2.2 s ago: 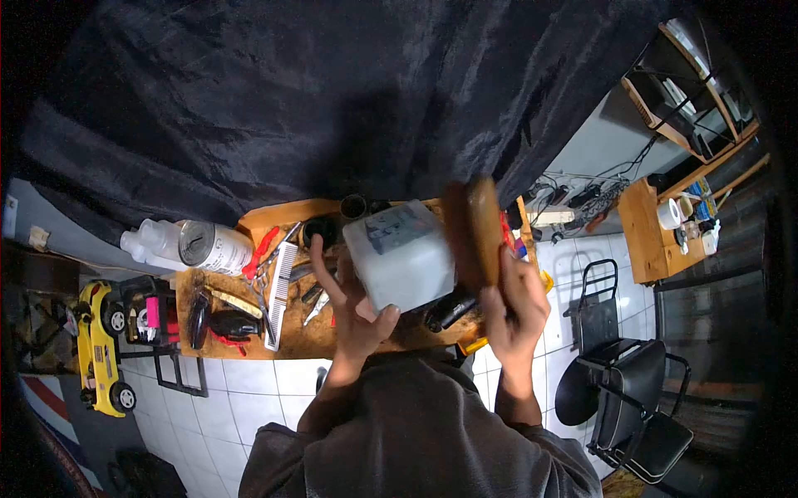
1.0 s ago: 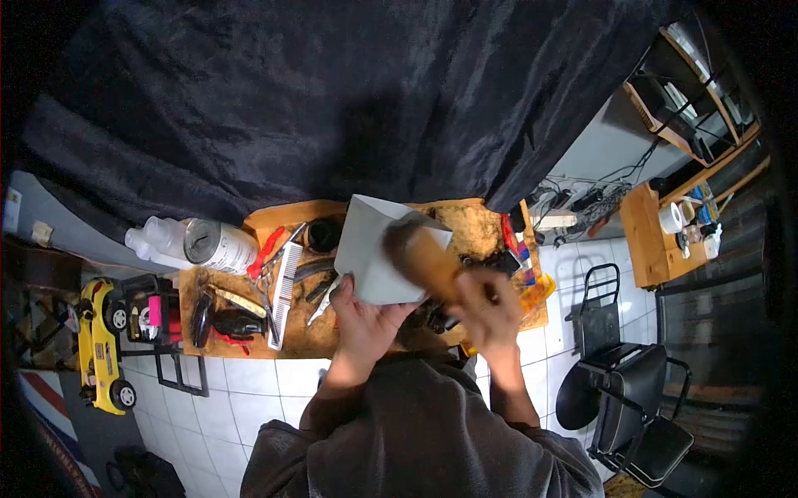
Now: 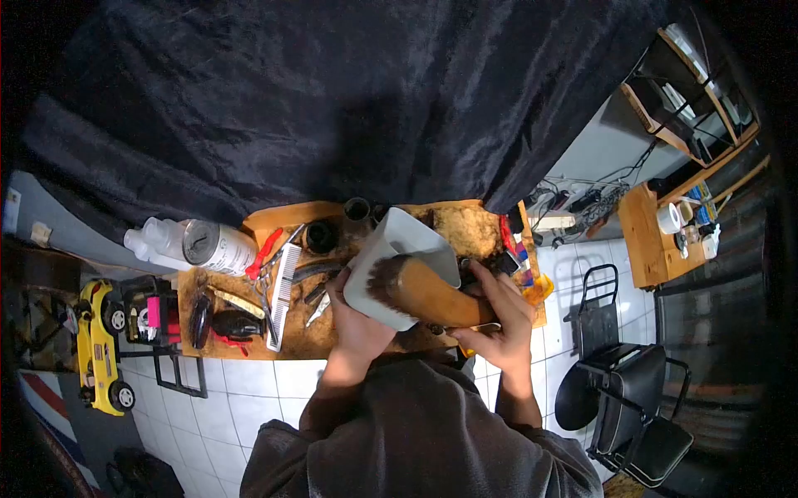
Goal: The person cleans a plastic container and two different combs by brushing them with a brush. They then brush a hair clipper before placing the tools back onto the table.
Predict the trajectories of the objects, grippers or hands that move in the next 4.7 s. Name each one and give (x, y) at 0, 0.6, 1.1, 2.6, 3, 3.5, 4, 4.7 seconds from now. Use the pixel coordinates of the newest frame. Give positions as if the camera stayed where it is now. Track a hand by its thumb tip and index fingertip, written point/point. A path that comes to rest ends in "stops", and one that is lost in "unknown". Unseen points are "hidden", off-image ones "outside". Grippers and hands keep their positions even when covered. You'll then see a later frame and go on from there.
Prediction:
white square plastic container: (399, 264) (405, 250) (407, 252) (402, 256) (422, 252) (419, 279) (444, 296) (475, 224)
wooden bristle brush: (430, 296) (418, 322) (436, 311) (495, 263) (453, 297) (491, 261) (509, 267) (533, 248)
left hand: (337, 269)/(381, 246) (356, 267)/(397, 249) (350, 263)/(402, 242) (346, 268)/(417, 259) (377, 274)/(421, 261) (354, 266)/(403, 248) (415, 289)/(409, 265) (473, 233)/(452, 207)
right hand: (443, 337)/(474, 265) (430, 351)/(441, 300) (451, 336)/(463, 294) (478, 296)/(509, 264) (466, 323)/(484, 284) (496, 281)/(482, 263) (492, 288)/(489, 270) (519, 245)/(518, 239)

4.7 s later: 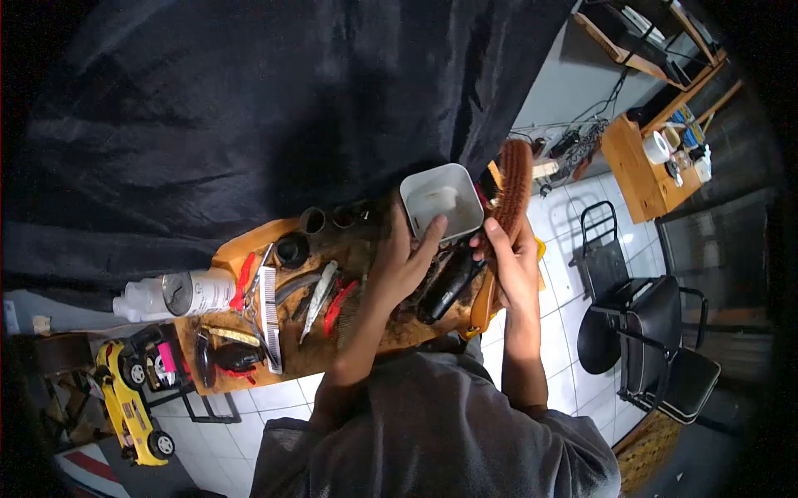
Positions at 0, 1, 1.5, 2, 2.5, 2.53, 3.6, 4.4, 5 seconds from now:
wooden bristle brush: (509, 218) (502, 234) (434, 268) (415, 279) (376, 303) (366, 309) (371, 298) (371, 335) (389, 303)
translucent slotted plastic lid: hidden hidden (393, 319) (368, 288) (322, 301) (321, 300) (333, 321) (296, 335) (349, 320)
left hand: (436, 217)/(411, 192) (429, 298)/(377, 237) (394, 347)/(362, 288) (375, 304)/(338, 273) (278, 319)/(299, 266) (282, 317)/(304, 266) (286, 333)/(309, 279) (279, 364)/(271, 293) (333, 345)/(328, 285)
right hand: (492, 219)/(491, 210) (476, 254)/(492, 230) (421, 313)/(426, 261) (399, 310)/(406, 275) (409, 333)/(407, 298) (404, 340)/(402, 305) (399, 336)/(401, 299) (394, 353)/(393, 326) (406, 333)/(402, 280)

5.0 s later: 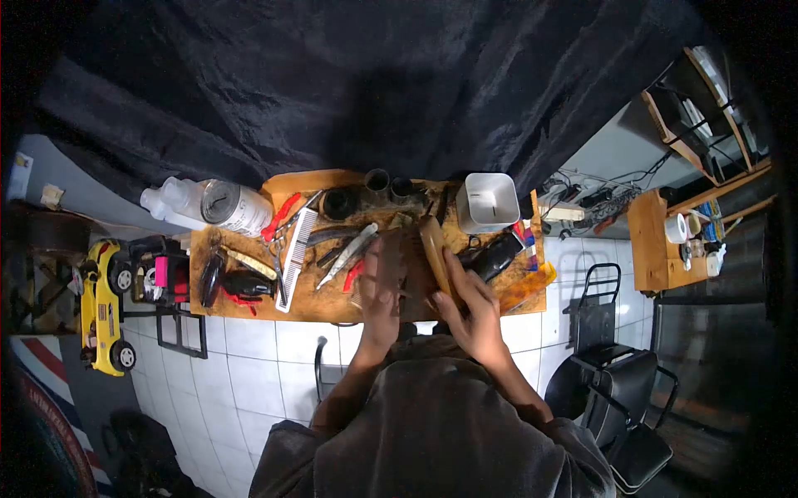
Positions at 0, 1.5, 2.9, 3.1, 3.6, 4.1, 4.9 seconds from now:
wooden bristle brush: (433, 266) (544, 284) (565, 259) (567, 280) (563, 266) (573, 255) (564, 276)
translucent slotted plastic lid: (391, 271) (534, 254) (548, 238) (541, 239) (546, 239) (560, 244) (551, 230)
left hand: (375, 286)/(379, 238) (504, 248)/(520, 226) (539, 214)/(537, 199) (523, 218)/(528, 206) (527, 225)/(531, 207) (546, 221)/(548, 205) (536, 213)/(538, 192)
right hand: (437, 298)/(450, 250) (547, 307)/(557, 274) (563, 279)/(568, 251) (567, 304)/(574, 272) (561, 291)/(569, 259) (570, 284)/(579, 252) (574, 294)/(570, 266)

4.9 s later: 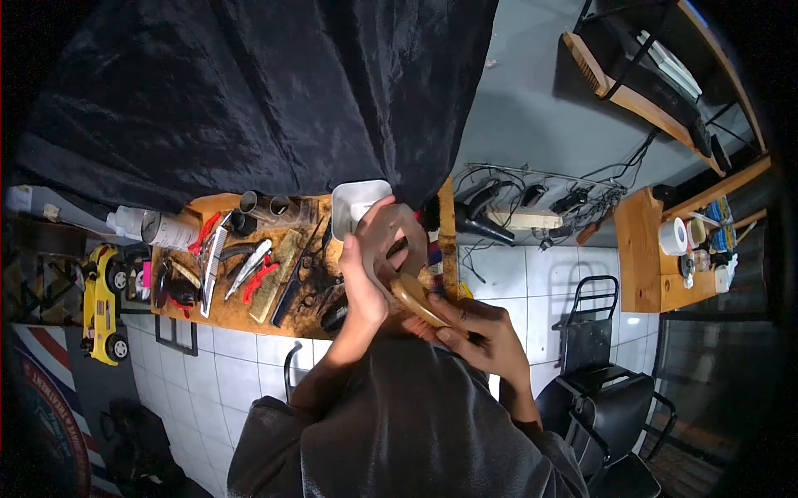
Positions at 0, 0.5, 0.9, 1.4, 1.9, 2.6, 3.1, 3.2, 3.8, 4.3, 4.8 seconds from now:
wooden bristle brush: (424, 309) (428, 302) (434, 301) (434, 306) (442, 307) (449, 284) (448, 273) (447, 265) (454, 273) (453, 307) (508, 272)
translucent slotted plastic lid: (391, 249) (394, 242) (397, 246) (399, 247) (398, 252) (415, 266) (405, 259) (416, 269) (425, 286) (422, 265) (454, 279)
left hand: (337, 231)/(390, 200) (354, 245)/(386, 194) (377, 259)/(383, 206) (361, 252)/(387, 200) (391, 270)/(387, 206) (440, 304)/(400, 219) (378, 253)/(389, 207) (378, 252)/(405, 214) (386, 239)/(430, 232) (384, 242)/(401, 213) (455, 273)/(445, 248)
right hand: (441, 334)/(435, 297) (443, 323)/(437, 283) (450, 321)/(444, 283) (451, 326)/(447, 288) (460, 309)/(449, 275) (458, 299)/(448, 270) (450, 301)/(458, 262) (445, 295)/(458, 255) (456, 299)/(462, 261) (471, 330)/(465, 294) (486, 297)/(498, 262)

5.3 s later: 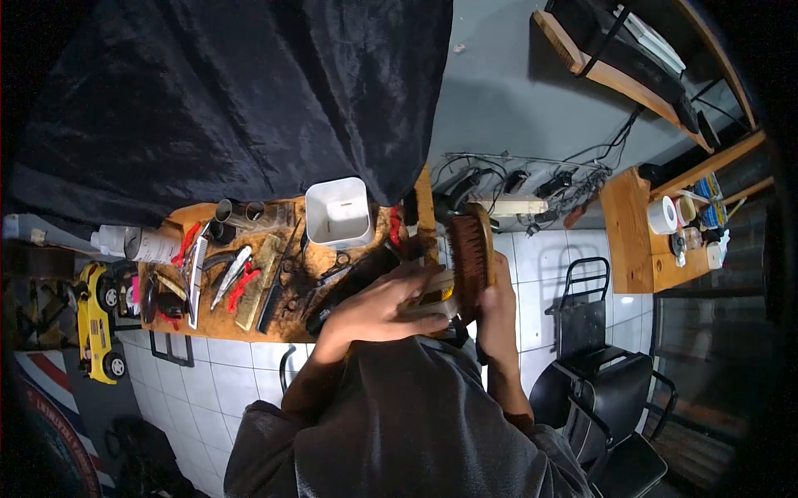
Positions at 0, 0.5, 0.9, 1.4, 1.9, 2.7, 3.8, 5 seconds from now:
wooden bristle brush: (474, 261) (477, 254) (463, 258) (462, 296) (471, 288) (451, 277) (479, 260) (424, 282)
translucent slotted plastic lid: (426, 295) (420, 279) (409, 272) (393, 241) (407, 256) (422, 274) (415, 284) (400, 244)
left hand: (439, 317)/(435, 272) (409, 300)/(433, 261) (366, 258)/(417, 240) (340, 219)/(403, 204) (362, 226)/(416, 224) (424, 251)/(431, 234) (393, 284)/(427, 251) (350, 246)/(387, 205)
right hand: (465, 290)/(473, 253) (478, 279)/(494, 244) (466, 284)/(475, 249) (465, 327)/(470, 280) (453, 323)/(483, 282) (443, 313)/(467, 272) (482, 287)/(498, 252) (435, 315)/(439, 275)

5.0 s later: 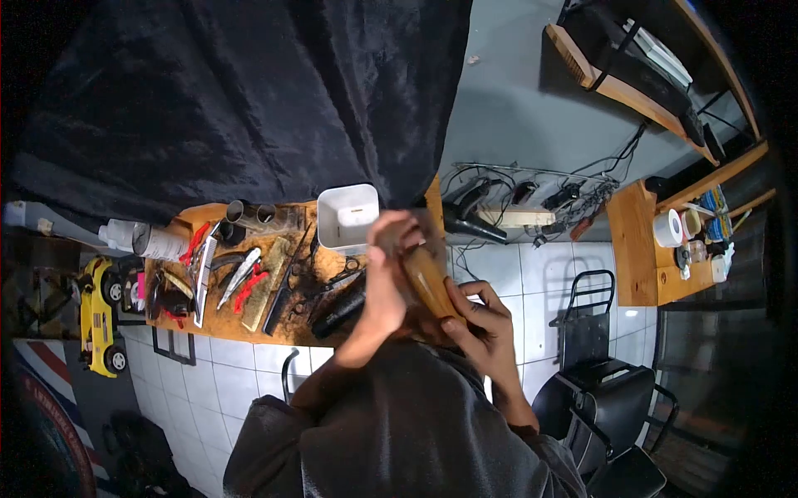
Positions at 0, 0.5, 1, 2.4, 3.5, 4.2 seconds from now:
wooden bristle brush: (433, 289) (445, 275) (451, 270) (451, 288) (450, 312) (449, 296)
translucent slotted plastic lid: (410, 251) (404, 255) (417, 262) (419, 271) (431, 271) (424, 259)
left hand: (362, 251)/(398, 212) (355, 244)/(396, 209) (394, 239)/(425, 217) (423, 250)/(436, 226) (435, 261)/(418, 213) (380, 231)/(424, 215)
right hand: (442, 322)/(448, 283) (451, 312)/(464, 275) (455, 301)/(469, 267) (460, 315)/(469, 284) (459, 303)/(456, 278) (466, 319)/(467, 285)

